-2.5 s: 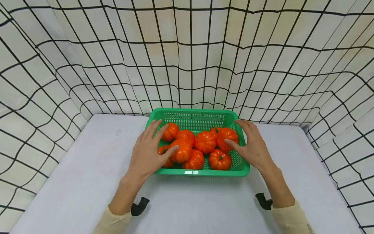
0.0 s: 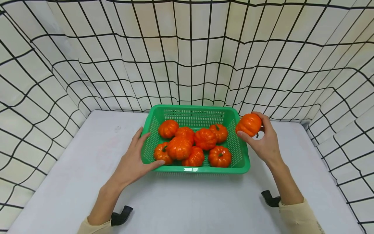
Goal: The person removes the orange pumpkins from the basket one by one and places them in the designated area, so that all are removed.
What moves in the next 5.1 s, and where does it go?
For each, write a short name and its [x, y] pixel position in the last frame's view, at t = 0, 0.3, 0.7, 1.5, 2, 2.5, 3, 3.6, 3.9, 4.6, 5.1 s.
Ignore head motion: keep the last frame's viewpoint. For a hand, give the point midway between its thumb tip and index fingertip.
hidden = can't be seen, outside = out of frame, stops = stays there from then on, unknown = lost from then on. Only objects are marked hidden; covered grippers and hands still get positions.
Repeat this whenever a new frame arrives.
small orange pumpkin: [249, 125] [254, 126] [256, 126] [267, 128] [278, 129] [285, 129] [289, 130] [294, 130] [294, 131] [292, 131] [291, 131]
right hand: [238, 123] [243, 120] [247, 124] [259, 126] [268, 127] [277, 127] [282, 129] [288, 129] stops

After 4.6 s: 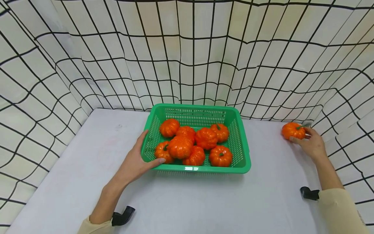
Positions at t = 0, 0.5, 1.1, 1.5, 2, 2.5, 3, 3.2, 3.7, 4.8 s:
right hand: [290, 132] [292, 130] [283, 122] [268, 125] [254, 129] [245, 131] [236, 136] [232, 139] [221, 145] [213, 155]

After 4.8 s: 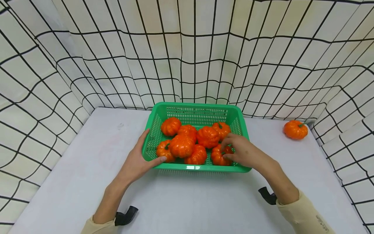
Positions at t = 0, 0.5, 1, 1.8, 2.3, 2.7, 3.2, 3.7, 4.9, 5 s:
small orange pumpkin: [221, 156] [221, 156] [221, 156] [217, 156] [216, 152] [220, 144] [232, 132] [238, 129] [258, 126] [260, 126]
right hand: [215, 154] [214, 154] [212, 152] [206, 154] [205, 151] [208, 142] [222, 129] [229, 126] [251, 124] [254, 123]

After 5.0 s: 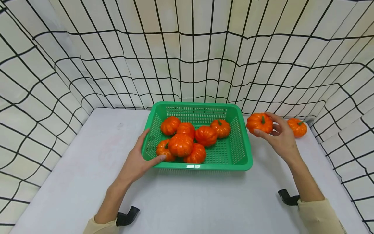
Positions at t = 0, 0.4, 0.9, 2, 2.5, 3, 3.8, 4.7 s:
small orange pumpkin: [259, 124] [266, 124] [270, 125] stops
right hand: [253, 122] [260, 121] [265, 123] [268, 126] [267, 126] [267, 125] [275, 118] [253, 116]

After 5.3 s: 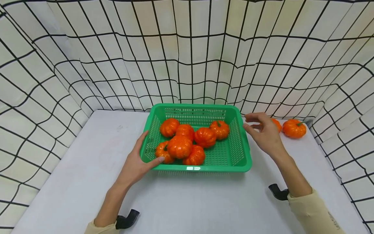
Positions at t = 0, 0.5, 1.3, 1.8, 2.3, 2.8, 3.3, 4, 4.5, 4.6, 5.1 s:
small orange pumpkin: [219, 130] [219, 130] [219, 130] [219, 130] [218, 129] [216, 131] [216, 132] [215, 131] [215, 127] [215, 126] [218, 121]
right hand: [237, 121] [227, 124] [216, 123] [214, 122] [211, 125] [209, 132] [208, 134] [206, 135] [206, 129] [206, 127] [210, 120]

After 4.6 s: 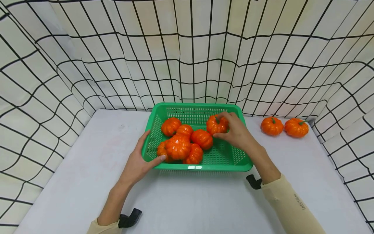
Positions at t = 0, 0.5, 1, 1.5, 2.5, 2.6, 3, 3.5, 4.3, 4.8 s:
small orange pumpkin: [217, 125] [220, 120] [226, 117] [234, 115] [249, 117] [251, 117] [256, 117] [258, 121] [254, 124] [253, 126]
right hand: [208, 127] [212, 120] [217, 116] [227, 114] [241, 116] [243, 116] [250, 117] [252, 120] [249, 124] [247, 126]

